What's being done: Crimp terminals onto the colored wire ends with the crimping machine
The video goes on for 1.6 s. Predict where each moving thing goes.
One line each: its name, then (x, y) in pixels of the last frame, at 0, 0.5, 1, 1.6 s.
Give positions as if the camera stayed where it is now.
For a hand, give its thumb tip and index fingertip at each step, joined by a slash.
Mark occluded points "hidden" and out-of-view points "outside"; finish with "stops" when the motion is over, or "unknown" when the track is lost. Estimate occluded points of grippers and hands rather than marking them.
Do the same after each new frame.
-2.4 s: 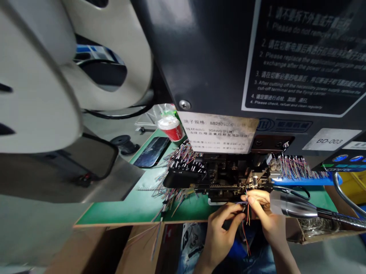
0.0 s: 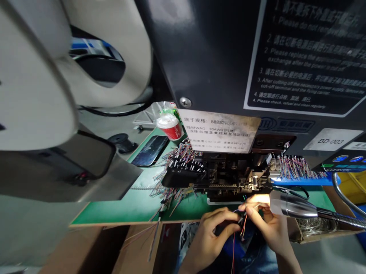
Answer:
cable with multicolored wire ends: (242, 217) (246, 205) stops
left hand: (237, 222)/(240, 226) (235, 211)/(243, 212) stops
right hand: (247, 207)/(244, 210) (249, 198)/(244, 196) (248, 196)/(244, 193) (247, 195)/(244, 193)

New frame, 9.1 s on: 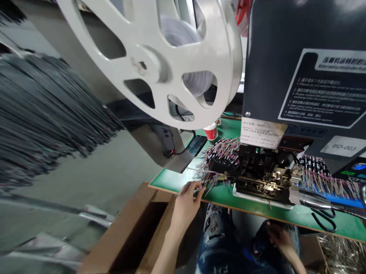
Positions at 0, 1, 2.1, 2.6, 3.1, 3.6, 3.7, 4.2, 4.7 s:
cable with multicolored wire ends: (198, 190) (260, 220) (269, 225) (276, 227) (280, 224) (270, 225) (270, 224) (264, 222) (259, 220)
left hand: (202, 188)/(201, 191) (269, 222)/(268, 223) unknown
right hand: (268, 229)/(264, 233) (269, 221)/(262, 218) (273, 231)/(270, 218) (276, 239)/(272, 223) (283, 232)/(281, 215) (281, 226)/(281, 218) (281, 225)/(279, 213) (271, 222)/(263, 204) (265, 215)/(258, 218)

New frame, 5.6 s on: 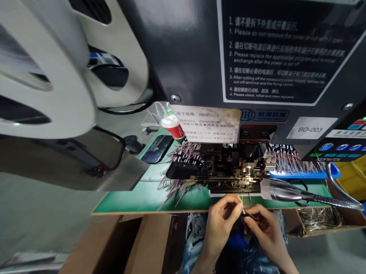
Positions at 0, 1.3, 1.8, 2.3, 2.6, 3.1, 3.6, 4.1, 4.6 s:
cable with multicolored wire ends: (244, 212) (270, 216) (264, 214) (258, 212) (246, 216) (241, 210) (244, 208) (245, 200) (246, 199)
left hand: (242, 203)/(241, 208) (264, 210)/(269, 215) unknown

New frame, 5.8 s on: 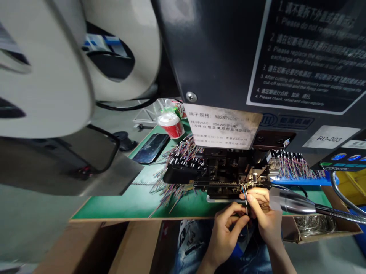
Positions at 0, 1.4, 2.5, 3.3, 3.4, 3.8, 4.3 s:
cable with multicolored wire ends: (246, 205) (246, 205) (245, 210) (245, 206) (245, 205) (243, 213) (246, 206)
left hand: (248, 215)/(249, 218) (249, 213)/(249, 216) (247, 221)/(247, 224) (244, 213)/(249, 214) (244, 214)/(249, 214) (243, 225)/(244, 225) (245, 214)/(251, 215)
right hand: (248, 195)/(243, 195) (249, 194)/(243, 195) (249, 199)/(244, 202) (247, 193)/(244, 191) (246, 194)/(243, 191) (244, 203)/(242, 206) (248, 195)/(243, 193)

